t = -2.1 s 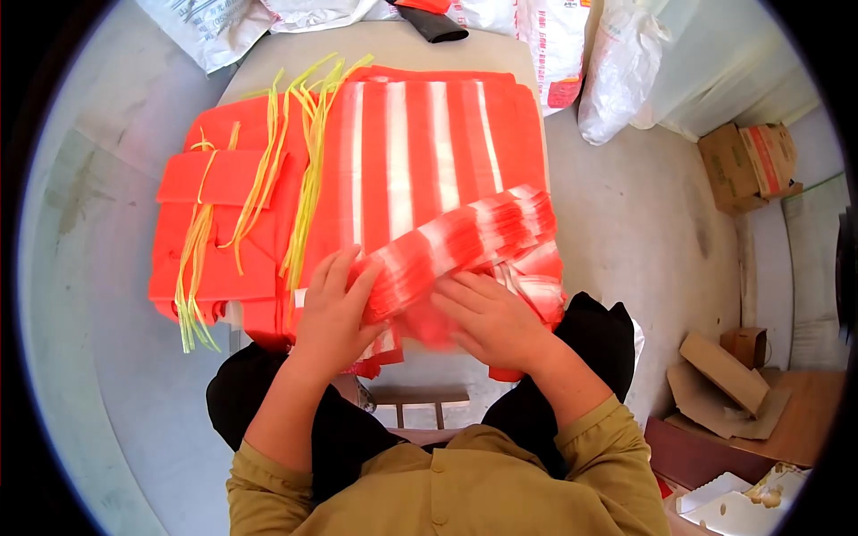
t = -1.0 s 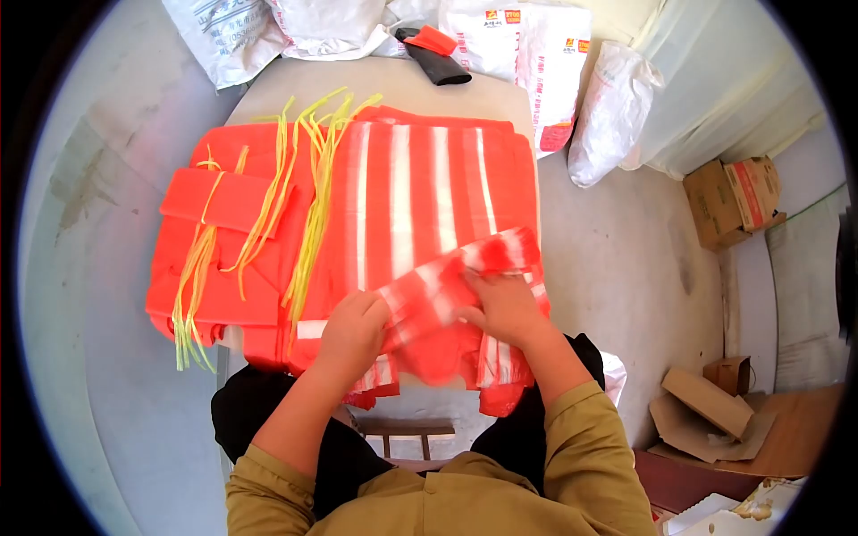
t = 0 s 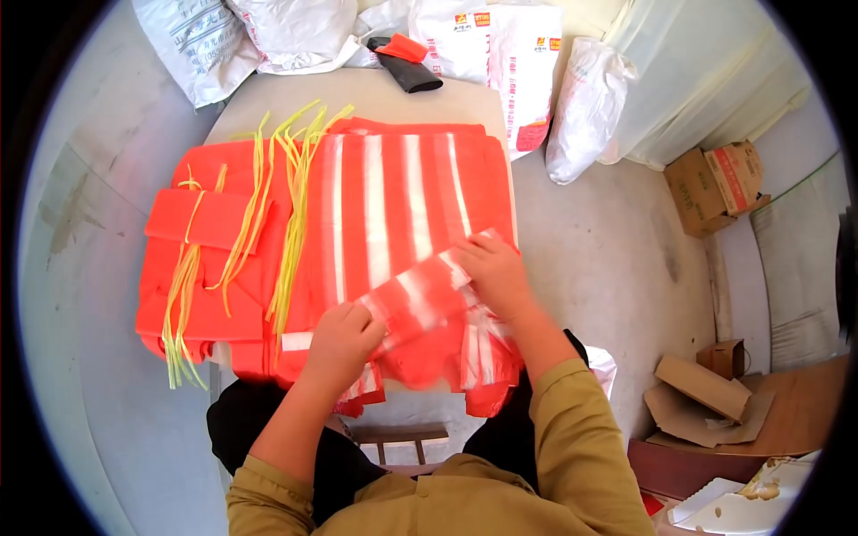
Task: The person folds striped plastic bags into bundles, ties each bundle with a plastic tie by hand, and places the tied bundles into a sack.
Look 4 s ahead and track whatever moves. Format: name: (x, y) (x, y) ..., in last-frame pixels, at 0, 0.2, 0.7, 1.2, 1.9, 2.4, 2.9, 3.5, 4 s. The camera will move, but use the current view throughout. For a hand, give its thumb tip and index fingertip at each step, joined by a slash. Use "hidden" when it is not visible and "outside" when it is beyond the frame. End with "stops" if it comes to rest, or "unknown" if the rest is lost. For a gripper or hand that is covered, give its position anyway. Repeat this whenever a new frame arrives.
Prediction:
bundle of folded red-and-white striped bags: (418, 292) (420, 288) (429, 295) (422, 309) (391, 308) (384, 320) (375, 332) (365, 329) (375, 318)
yellow plastic tie: hidden hidden hidden hidden hidden hidden (289, 279) (304, 254) (327, 262)
left hand: (369, 336)/(368, 332) (367, 333)/(369, 325) (370, 340)/(368, 339) (373, 341)/(362, 303) (396, 407)/(401, 388) (280, 320)/(272, 320) (292, 322)/(292, 335) (365, 305)/(375, 295) (374, 302)/(372, 291)
right hand: (466, 272)/(456, 252) (489, 253)/(475, 235) (446, 309)/(438, 270) (445, 342)/(450, 309) (408, 340)/(439, 282) (413, 347)/(443, 290) (417, 335)/(417, 302) (400, 353)/(407, 320) (443, 323)/(441, 324)

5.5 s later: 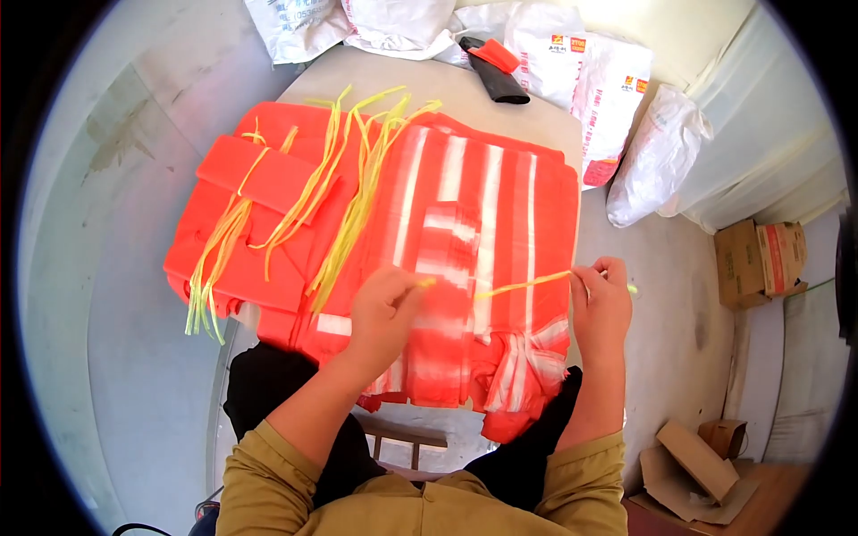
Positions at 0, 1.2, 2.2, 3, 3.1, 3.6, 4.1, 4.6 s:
yellow plastic tie: (493, 291) (431, 276) (450, 299) (449, 303) (447, 300) (455, 302) (454, 284) (447, 278)
left hand: (422, 289)/(426, 286) (436, 298)/(436, 295) (414, 297)/(405, 297) (442, 319)/(436, 316) (442, 318)/(437, 315) (436, 304)/(442, 282) (443, 307)/(438, 303) (440, 312)/(435, 310)
right hand: (579, 277)/(579, 273) (454, 315)/(446, 297) (495, 296)/(497, 303) (472, 289)/(463, 297) (460, 297)/(455, 302) (454, 309)/(448, 307) (451, 318)/(451, 308) (454, 306)/(447, 294)

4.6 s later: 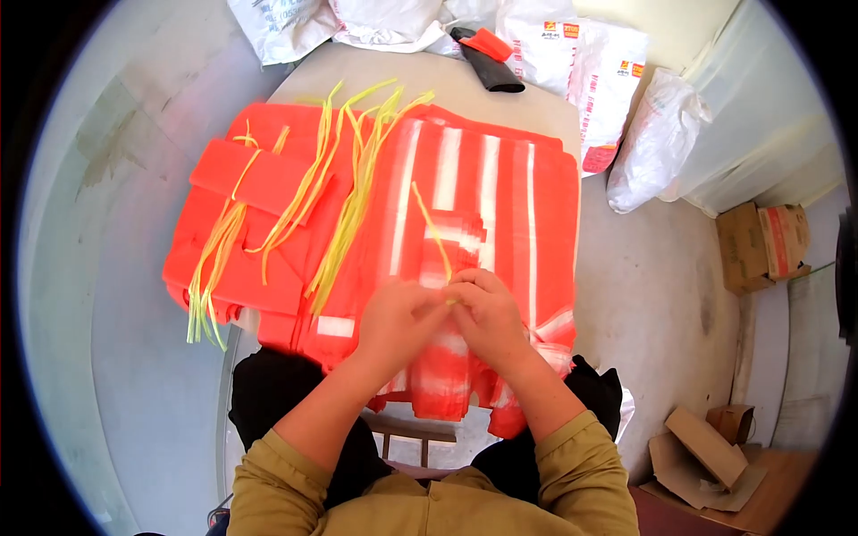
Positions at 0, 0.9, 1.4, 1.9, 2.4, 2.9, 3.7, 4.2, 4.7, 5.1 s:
bundle of folded red-and-white striped bags: (446, 314) (446, 314) (460, 315) (448, 306) (454, 310) (483, 312) (482, 316) (497, 378) (672, 436) (572, 449)
yellow plastic tie: (448, 273) (449, 304) (450, 300) (443, 291) (446, 306) (471, 302) (477, 301) (491, 360) (680, 419) (572, 448)
left hand: (441, 309)/(436, 307) (433, 300)/(433, 301) (434, 330)/(428, 311) (424, 312)/(432, 294) (448, 329)/(444, 307) (463, 370)/(452, 338) (478, 392)/(485, 359) (504, 453)/(508, 432) (491, 467)/(490, 456) (425, 432)/(426, 432)
right hand: (456, 302)/(448, 290) (467, 319)/(463, 282) (483, 320)/(484, 290) (480, 319)/(489, 269) (470, 311)/(483, 266) (489, 295)/(506, 252) (494, 279)/(493, 252) (501, 413)/(522, 356) (657, 474)/(681, 433) (553, 468)/(559, 461)

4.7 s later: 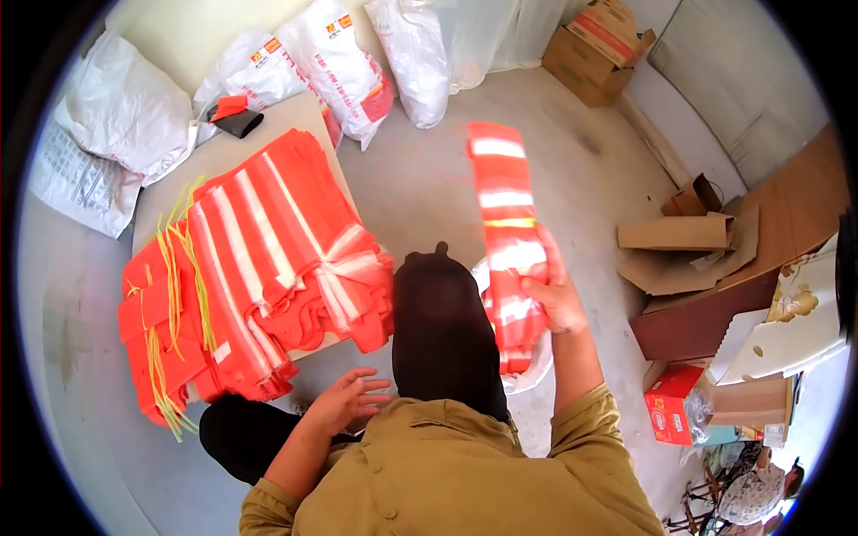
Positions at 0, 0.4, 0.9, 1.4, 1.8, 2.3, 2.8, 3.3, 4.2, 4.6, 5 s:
bundle of folded red-and-white striped bags: (511, 241) (520, 329) (523, 322) (523, 322) (523, 322) hidden hidden hidden hidden hidden hidden
yellow plastic tie: (509, 222) (520, 328) (523, 318) (523, 318) hidden hidden hidden hidden hidden hidden hidden
red-and-white striped plastic bag: (261, 241) (261, 241) (261, 241) (261, 241) (261, 241) (261, 241) (261, 241) (261, 241) (257, 236) (262, 241) (268, 263)
left hand: (361, 378)/(374, 373) (339, 391)/(350, 393) (341, 390)/(352, 393) (344, 391)/(350, 393) (340, 388)/(346, 389) (332, 390)/(339, 390) (343, 383)/(348, 383) (337, 387)/(344, 387) (189, 314)/(199, 301) (231, 327)/(213, 316) (231, 372)/(216, 357)
right hand: (521, 283)/(529, 232) (516, 356)/(520, 347) (514, 355)/(519, 342) (504, 341)/(504, 339) (478, 242)/(471, 240) (414, 269)/(416, 258) (393, 275)/(392, 261) (275, 296)/(252, 270) (272, 275)/(270, 273) (270, 274)/(271, 271) (291, 329)/(276, 328)

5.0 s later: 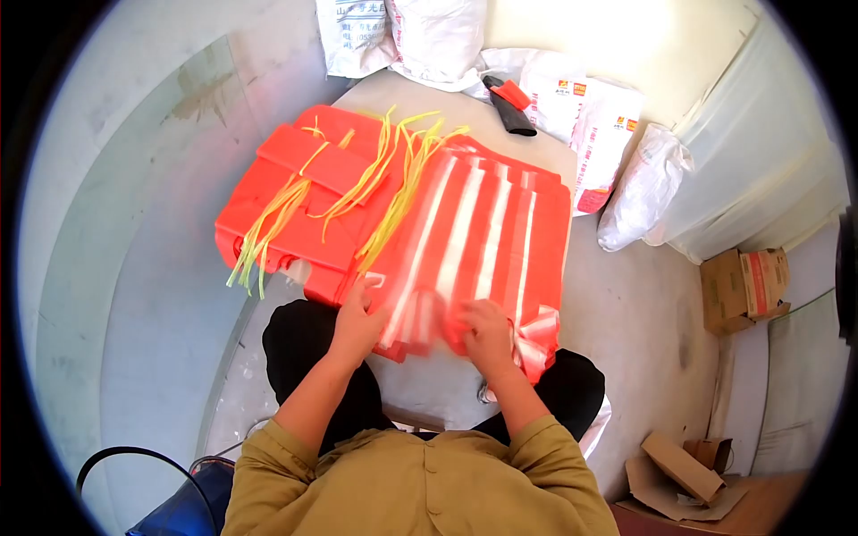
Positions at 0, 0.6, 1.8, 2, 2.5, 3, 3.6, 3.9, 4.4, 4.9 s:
left hand: (387, 310)/(379, 284) (459, 296)/(457, 265) (457, 315)/(461, 308) (462, 306)/(460, 302) (461, 296)/(458, 291) (462, 316)/(463, 313) (453, 329)/(464, 321) (457, 329)/(465, 321) (452, 328)/(462, 319) (463, 297)/(464, 291)
right hand: (470, 330)/(461, 319) (460, 342)/(459, 336) (519, 383)/(516, 381) (548, 346)/(548, 333) (541, 300)/(549, 287) (519, 372)/(539, 343) (498, 303)/(488, 294) (493, 307)/(486, 292) (474, 298)/(471, 287) (487, 316)/(484, 305)

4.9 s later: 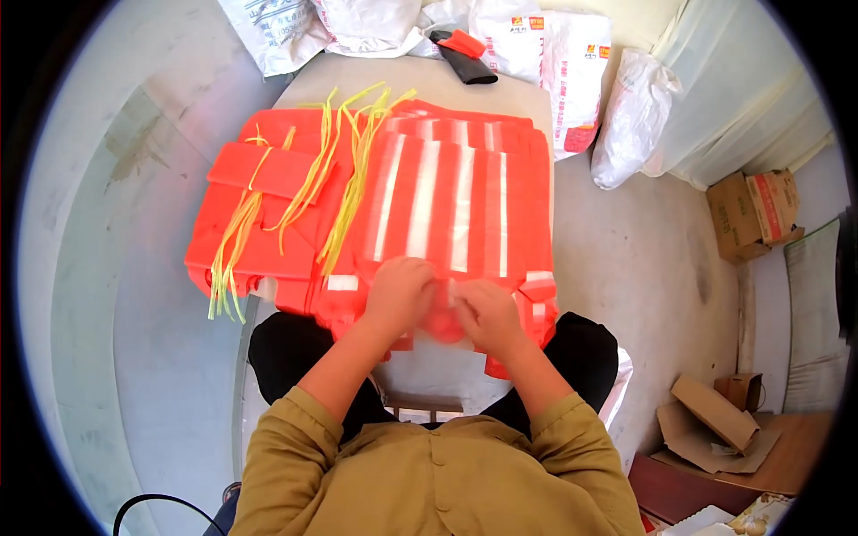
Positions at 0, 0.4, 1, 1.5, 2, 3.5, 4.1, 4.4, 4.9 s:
red-and-white striped plastic bag: (441, 220) (441, 216) (443, 219) (436, 265) (434, 263) (449, 267) (452, 284) (451, 282) (455, 304)
left hand: (432, 284)/(432, 277) (434, 285)/(431, 272) (400, 283)/(410, 271) (386, 297)/(371, 297) (380, 302)/(369, 288) (407, 305)/(421, 277) (398, 270)/(402, 239) (413, 303)/(434, 270) (406, 322)/(412, 301)
right hand: (462, 302)/(455, 291) (455, 296)/(445, 282) (466, 288)/(454, 274) (468, 293)/(475, 299) (466, 323)/(457, 305) (494, 305)/(479, 280) (508, 269)/(506, 249) (475, 302)/(462, 272) (511, 304)/(508, 293)

